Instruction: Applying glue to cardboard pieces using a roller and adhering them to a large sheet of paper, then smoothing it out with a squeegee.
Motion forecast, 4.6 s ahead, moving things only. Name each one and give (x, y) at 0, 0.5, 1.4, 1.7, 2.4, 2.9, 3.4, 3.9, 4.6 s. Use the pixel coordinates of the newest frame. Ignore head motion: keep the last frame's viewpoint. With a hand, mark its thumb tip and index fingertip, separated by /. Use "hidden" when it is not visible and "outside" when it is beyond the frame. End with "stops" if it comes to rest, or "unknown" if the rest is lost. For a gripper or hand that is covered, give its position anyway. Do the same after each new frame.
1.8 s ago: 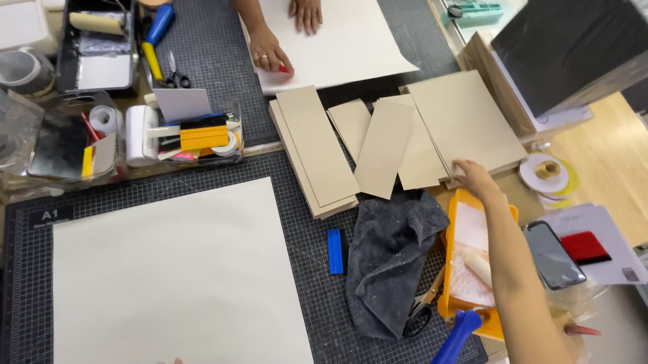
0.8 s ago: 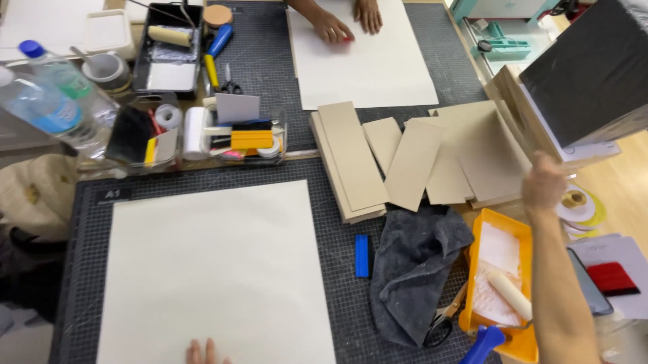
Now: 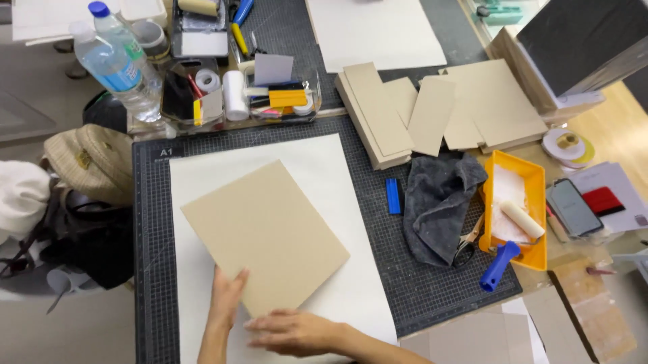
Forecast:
large cardboard panel: (265, 239) (274, 255) (271, 253) (271, 253) (271, 253) (268, 250) stops
narrow cardboard strip: (379, 109) (379, 109) (351, 126) (281, 234) (193, 270) (189, 270) stops
narrow cardboard strip: hidden hidden (356, 132) (288, 239) (347, 232) stops
left hand: (246, 269)/(232, 251) (234, 279)/(211, 265) (293, 256)/(285, 239) (308, 279)/(291, 246) (202, 316)/(169, 289) (230, 335)/(211, 300) (228, 334)/(217, 305) stops
right hand: (270, 347)/(251, 342) (367, 149)/(394, 126) (364, 179)/(367, 165) (311, 307)/(318, 258) (307, 284)/(337, 265) (311, 277)/(329, 252) (312, 276)/(330, 252) (312, 276)/(330, 251) (326, 268)/(358, 244)

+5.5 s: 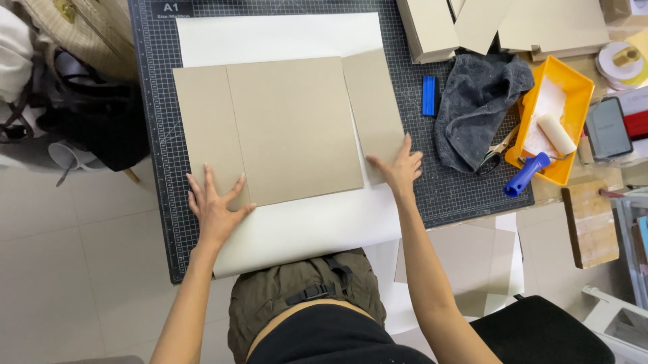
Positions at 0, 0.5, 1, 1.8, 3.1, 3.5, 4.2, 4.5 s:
left hand: (257, 207)/(245, 181) (256, 207)/(245, 180) (255, 207)/(246, 180) (240, 183)/(227, 170) (233, 190)/(224, 177) stops
right hand: (366, 158)/(409, 135) (353, 167)/(406, 137) (352, 167)/(403, 138) (359, 166)/(380, 153) (369, 167)/(387, 166) stops

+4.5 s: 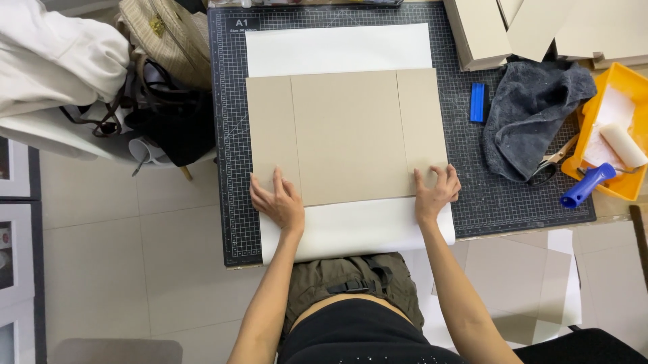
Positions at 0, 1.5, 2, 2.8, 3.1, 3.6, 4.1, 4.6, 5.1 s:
blue-handled glue roller: (609, 169) (609, 169) (609, 169) (609, 169) (609, 169) (609, 169) (636, 167) (641, 135) (643, 116)
left hand: (282, 181)/(278, 170) (294, 181)/(278, 167) (294, 181)/(279, 167) (293, 181)/(279, 167) (296, 180)/(279, 166) (297, 180)/(281, 164) (581, 187)/(603, 171) (591, 167)/(595, 165) (579, 172)/(580, 169)
right hand: (416, 169)/(433, 169) (416, 170)/(430, 165) (417, 169)/(431, 169) (417, 169)/(432, 170) (417, 169)/(431, 169) (514, 158)/(535, 157) (622, 179)/(638, 170) (632, 151)/(640, 134) (630, 128)/(643, 112)

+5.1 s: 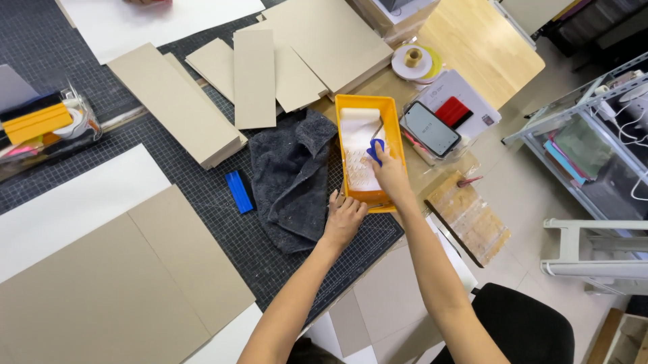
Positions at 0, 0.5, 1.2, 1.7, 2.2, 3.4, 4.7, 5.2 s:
blue-handled glue roller: (375, 145) (384, 169) (388, 169) (399, 190) (407, 183) (382, 173) (397, 205) (384, 174)
right hand: (367, 163)/(371, 144) (381, 191)/(381, 172) (386, 189)/(384, 167) (401, 208)/(400, 191) (430, 226)/(424, 193) (396, 182)/(398, 189) (402, 227)/(400, 205) (386, 189)/(386, 173)

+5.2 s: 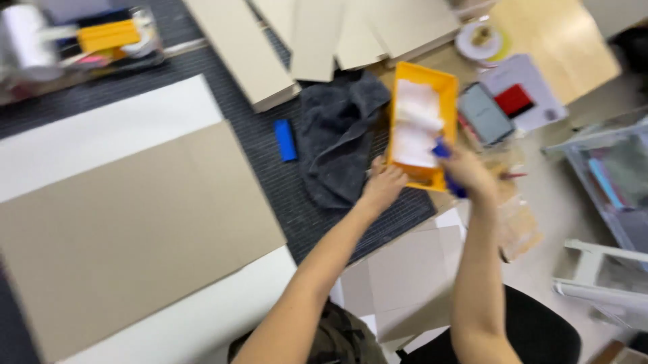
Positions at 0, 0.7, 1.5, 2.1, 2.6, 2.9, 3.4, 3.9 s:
blue-handled glue roller: (437, 146) (276, 252) (166, 291) (221, 229) (201, 183) (217, 197) (208, 159) (261, 250)
left hand: (402, 181)/(405, 179) (267, 300)/(248, 270) (284, 284)/(270, 257) (278, 290)/(255, 261) (274, 289)/(246, 260) (274, 287)/(244, 257) (270, 287)/(244, 259) (224, 194)/(233, 187)
right hand: (438, 159)/(439, 145) (296, 302)/(299, 258) (162, 333)/(168, 293) (225, 264)/(224, 234) (207, 202)/(204, 179) (226, 220)/(227, 191) (218, 180)/(215, 154) (271, 286)/(265, 255)

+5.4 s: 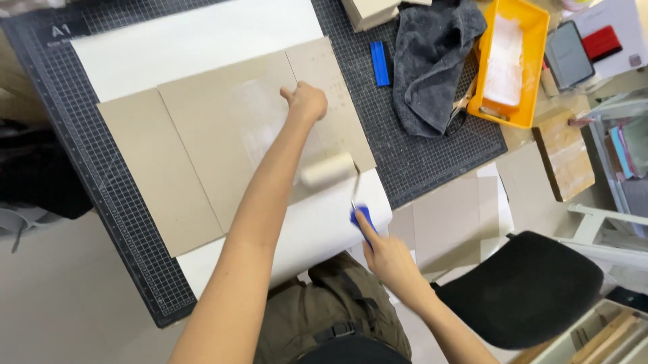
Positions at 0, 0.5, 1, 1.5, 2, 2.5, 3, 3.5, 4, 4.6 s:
blue-handled glue roller: (354, 205) (352, 209) (350, 202) (305, 85) (286, 131) (258, 100) (238, 109) (221, 120) (194, 133) (196, 201)
left hand: (313, 106)/(314, 112) (314, 108)/(318, 102) (318, 109)/(323, 104) (234, 223)/(210, 191) (233, 222)/(208, 189) (232, 223)/(208, 190) (229, 220)/(206, 189) (231, 224)/(205, 203) (239, 232)/(224, 209) (232, 234)/(234, 214)
right hand: (366, 244)/(357, 211) (361, 249)/(353, 215) (360, 240)/(351, 207) (312, 117)/(302, 87) (293, 170)/(283, 139) (268, 135)/(259, 103) (250, 143)/(238, 112) (234, 154)/(225, 124) (211, 173)/(198, 139) (209, 240)/(196, 209)

